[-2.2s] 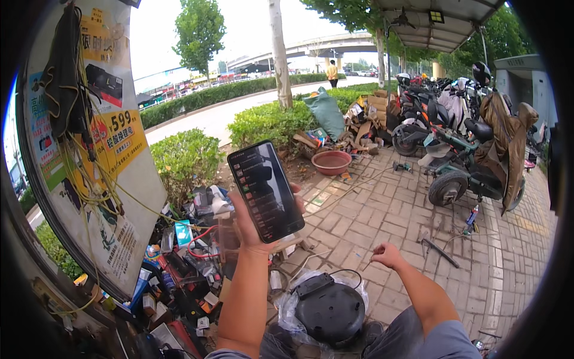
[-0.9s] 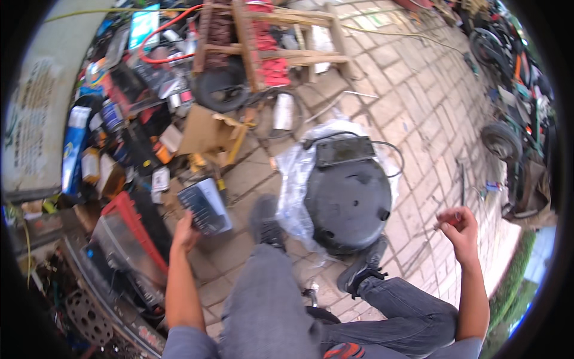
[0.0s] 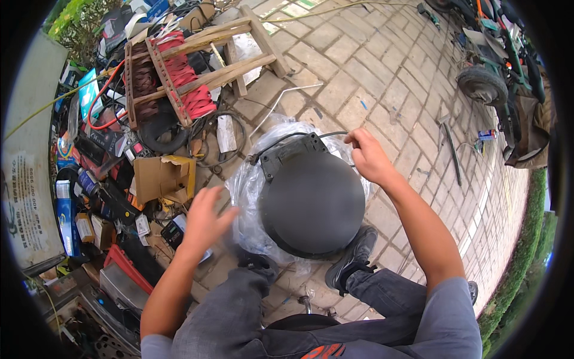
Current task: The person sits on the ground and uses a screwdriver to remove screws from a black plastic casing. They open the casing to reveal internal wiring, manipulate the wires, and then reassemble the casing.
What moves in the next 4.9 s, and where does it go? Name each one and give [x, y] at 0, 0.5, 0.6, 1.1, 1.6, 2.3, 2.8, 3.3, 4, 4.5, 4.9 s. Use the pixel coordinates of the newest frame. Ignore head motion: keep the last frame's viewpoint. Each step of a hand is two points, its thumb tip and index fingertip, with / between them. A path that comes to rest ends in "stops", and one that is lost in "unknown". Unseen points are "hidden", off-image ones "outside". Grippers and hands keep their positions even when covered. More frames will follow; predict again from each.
red-handled screwdriver: hidden hidden hidden hidden hidden hidden [341, 194] hidden hidden [312, 204] [292, 207]
clear plastic bag: [246, 197] [246, 197] [246, 197] [246, 197] [246, 197] [246, 197] [246, 197] [246, 197] [240, 205] [247, 214] [261, 222]
left hand: [233, 211]/[221, 189] [264, 187]/[249, 158] [265, 187]/[251, 157] [268, 186]/[258, 157] [266, 185]/[258, 158] [263, 192]/[248, 153] [187, 212]/[249, 198] [221, 213]/[230, 229] [221, 191]/[228, 188] [237, 182]/[235, 173] [260, 193]/[251, 177]
right hand: [356, 150]/[349, 139] [333, 159]/[318, 132] [332, 159]/[316, 133] [335, 155]/[319, 133] [333, 156]/[317, 134] [333, 160]/[319, 127] [322, 192]/[330, 189] [266, 231]/[274, 235] [259, 237]/[263, 232] [325, 211]/[324, 206] [294, 214]/[303, 210]

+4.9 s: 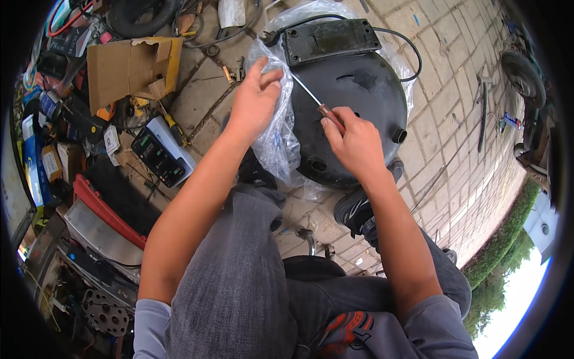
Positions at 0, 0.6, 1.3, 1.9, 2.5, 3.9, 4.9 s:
red-handled screwdriver: [323, 109] [324, 115] [313, 111] [308, 111] [323, 108] [328, 93] [373, 115]
clear plastic bag: [278, 126] [282, 133] [281, 145] [280, 145] [304, 99] [297, 77] [286, 80]
left hand: [278, 83]/[265, 61] [296, 95]/[277, 67] [306, 100]/[293, 80] [304, 99]/[294, 76] [298, 100]/[290, 76] [303, 97]/[293, 70] [268, 96]/[263, 87]
right hand: [326, 121]/[336, 117] [324, 120]/[331, 117] [315, 117]/[318, 117] [308, 117]/[310, 116] [304, 119]/[307, 116] [304, 109]/[308, 105] [362, 97]/[366, 68]

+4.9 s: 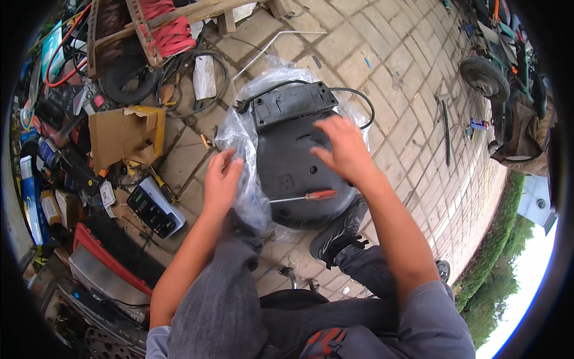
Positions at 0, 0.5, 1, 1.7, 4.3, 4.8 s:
red-handled screwdriver: [308, 197] [308, 197] [308, 197] [308, 197] [287, 185] [287, 182]
black rectangular plastic cover: [293, 104] [288, 105] [289, 107] [232, 63] stops
clear plastic bag: [244, 166] [245, 163] [245, 164] [242, 160] [238, 155] [238, 155]
right hand: [316, 153]/[316, 128] [312, 119]/[297, 89] [314, 116]/[298, 89] [256, 69]/[239, 44] [302, 210]/[295, 193] [305, 207]/[300, 187]

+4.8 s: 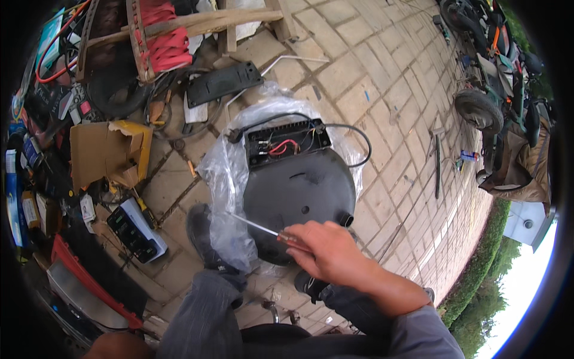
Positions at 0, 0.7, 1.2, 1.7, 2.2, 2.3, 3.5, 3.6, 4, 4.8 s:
red-handled screwdriver: [280, 235] [352, 157] [353, 157] [342, 140] [271, 80] [275, 77] [259, 90] [256, 93] [251, 97] [351, 154]
right hand: [293, 250]/[289, 231] [361, 166]/[364, 160] [361, 165]/[364, 160] [350, 151]/[354, 145] [276, 84]/[281, 83] [278, 80]/[284, 79] [265, 95]/[269, 90] [260, 100]/[264, 93] [255, 106]/[259, 94] [358, 162]/[360, 158]

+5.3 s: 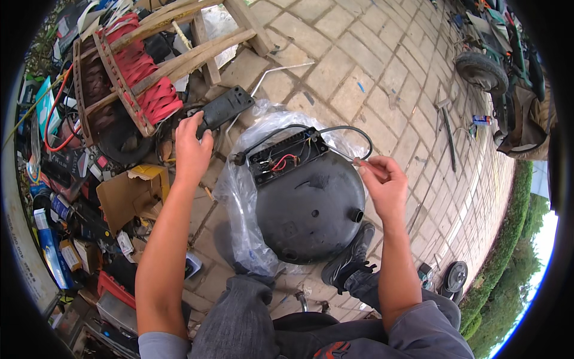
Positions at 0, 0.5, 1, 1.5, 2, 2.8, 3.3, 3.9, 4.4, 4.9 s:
red-handled screwdriver: [356, 162] [334, 147] [319, 141] [319, 139] [362, 70] [297, 234] [318, 232] [356, 226] [267, 250] [333, 185]
left hand: [206, 133]/[200, 114] [195, 124]/[193, 112] [207, 145]/[206, 134] [209, 149]/[207, 137] [207, 158]/[206, 146] [261, 246]/[261, 230] [264, 256]/[265, 239] [267, 254]/[268, 237] [245, 260]/[247, 241] [239, 255]/[241, 238]
right hand: [365, 168]/[368, 162] [332, 147]/[336, 143] [318, 144]/[323, 142] [319, 141]/[323, 141] [355, 70]/[360, 72] [277, 241]/[280, 243] [381, 246]/[402, 235] [280, 274]/[278, 255] [227, 311]/[222, 296] [321, 240]/[323, 216]

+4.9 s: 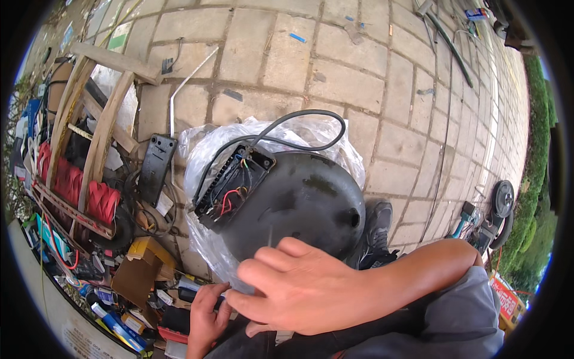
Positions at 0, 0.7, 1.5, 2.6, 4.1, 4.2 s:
red-handled screwdriver: [269, 241] [232, 262] [243, 249] [261, 234] [252, 245] [251, 250]
right hand: [257, 326]/[254, 299] [257, 292]/[235, 277] [265, 273]/[245, 264] [274, 250]/[276, 237] [271, 263]/[263, 254] [268, 264]/[259, 256]

